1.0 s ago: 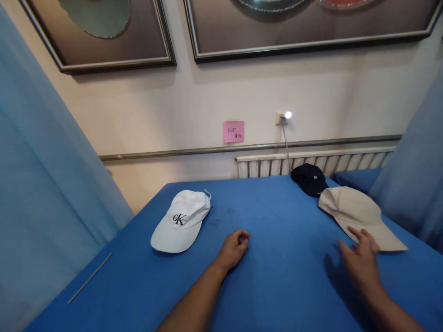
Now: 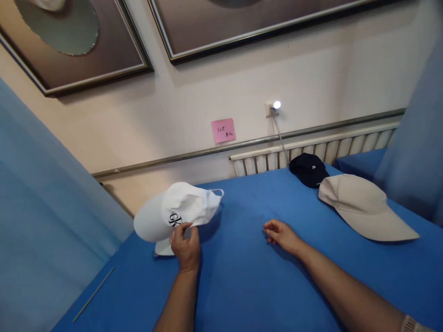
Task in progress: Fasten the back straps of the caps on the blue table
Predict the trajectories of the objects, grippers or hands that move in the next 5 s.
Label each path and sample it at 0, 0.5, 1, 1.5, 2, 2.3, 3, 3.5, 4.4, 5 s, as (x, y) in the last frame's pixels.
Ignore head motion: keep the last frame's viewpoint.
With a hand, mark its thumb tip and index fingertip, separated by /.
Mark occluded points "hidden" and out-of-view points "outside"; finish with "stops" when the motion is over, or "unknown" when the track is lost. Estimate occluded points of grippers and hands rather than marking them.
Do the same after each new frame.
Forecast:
white cap with black CK logo: (179, 210) (249, 209) (260, 207) (249, 210) (247, 210) (247, 209) (248, 212) (247, 213) (239, 218) (241, 217)
left hand: (193, 227)/(191, 225) (228, 211)/(229, 211) (257, 231)/(255, 219) (244, 227)/(248, 215) (246, 228)/(250, 217) (246, 230)/(251, 220) (250, 230)/(257, 225) (250, 231)/(258, 227) (257, 232)/(261, 231) (258, 234)/(261, 235)
right hand: (263, 232)/(264, 229) (293, 206)/(290, 205) (275, 217)/(273, 207) (272, 225)/(268, 220) (264, 231)/(262, 225) (261, 232)/(260, 228) (269, 227)/(267, 225) (268, 234)/(269, 234) (262, 237)/(261, 228) (266, 238)/(260, 235)

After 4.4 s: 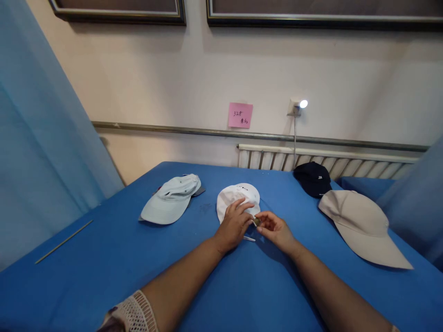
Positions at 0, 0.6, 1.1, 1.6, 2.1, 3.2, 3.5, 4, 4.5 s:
left hand: (252, 222)/(256, 222) (252, 225)/(255, 226) (249, 225)/(256, 221) (247, 238)/(248, 238) (250, 218)/(250, 220) (250, 225)/(250, 229) stops
right hand: (256, 228)/(256, 219) (259, 231)/(254, 226) (259, 231)/(257, 227) (260, 232)/(256, 227) (260, 228)/(258, 224) (259, 229)/(258, 225) (259, 230)/(257, 226) stops

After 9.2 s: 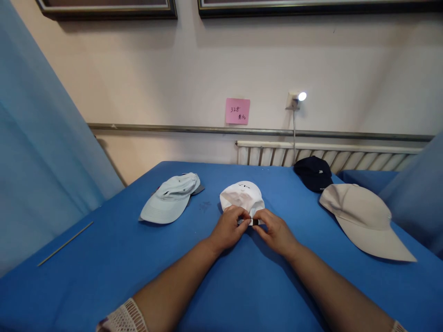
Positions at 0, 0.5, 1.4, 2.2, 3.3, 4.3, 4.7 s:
left hand: (249, 222)/(250, 222) (251, 223)/(249, 221) (244, 211)/(237, 207) (250, 214)/(244, 212) (251, 221)/(254, 219) (252, 220)/(251, 220) (249, 216)/(246, 214)
right hand: (256, 226)/(252, 222) (256, 226)/(252, 222) (263, 210)/(265, 209) (261, 214)/(261, 208) (261, 213)/(260, 210) (260, 215)/(262, 209) (257, 216)/(257, 210)

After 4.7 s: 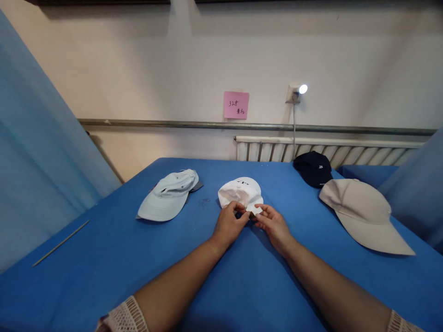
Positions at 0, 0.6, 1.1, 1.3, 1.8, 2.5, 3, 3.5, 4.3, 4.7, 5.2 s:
right hand: (256, 213)/(256, 207) (254, 215)/(260, 206) (255, 214)/(261, 210) (254, 215)/(260, 210) (252, 217)/(257, 213) (250, 218)/(252, 220) (249, 212)/(252, 217) (248, 211)/(252, 217) (252, 209)/(252, 216) (252, 210)/(253, 216) (257, 207)/(256, 214)

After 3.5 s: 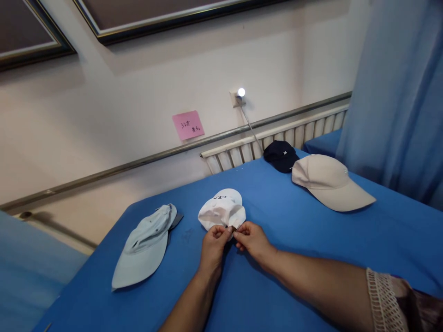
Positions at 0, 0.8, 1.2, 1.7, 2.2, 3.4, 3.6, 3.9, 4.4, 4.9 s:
left hand: (233, 228)/(227, 234) (234, 228)/(225, 236) (235, 229)/(226, 235) (238, 235)/(235, 228) (235, 235)/(236, 228) (231, 231)/(226, 224) (232, 232)/(227, 224) (233, 234)/(228, 223) (223, 229)/(224, 229) (233, 239)/(232, 230)
right hand: (230, 232)/(237, 234) (232, 228)/(237, 234) (233, 228)/(237, 234) (238, 223)/(240, 230) (240, 221)/(241, 231) (237, 232)/(239, 234) (235, 235)/(239, 235) (236, 231)/(241, 235) (252, 219)/(255, 218) (246, 231)/(247, 226)

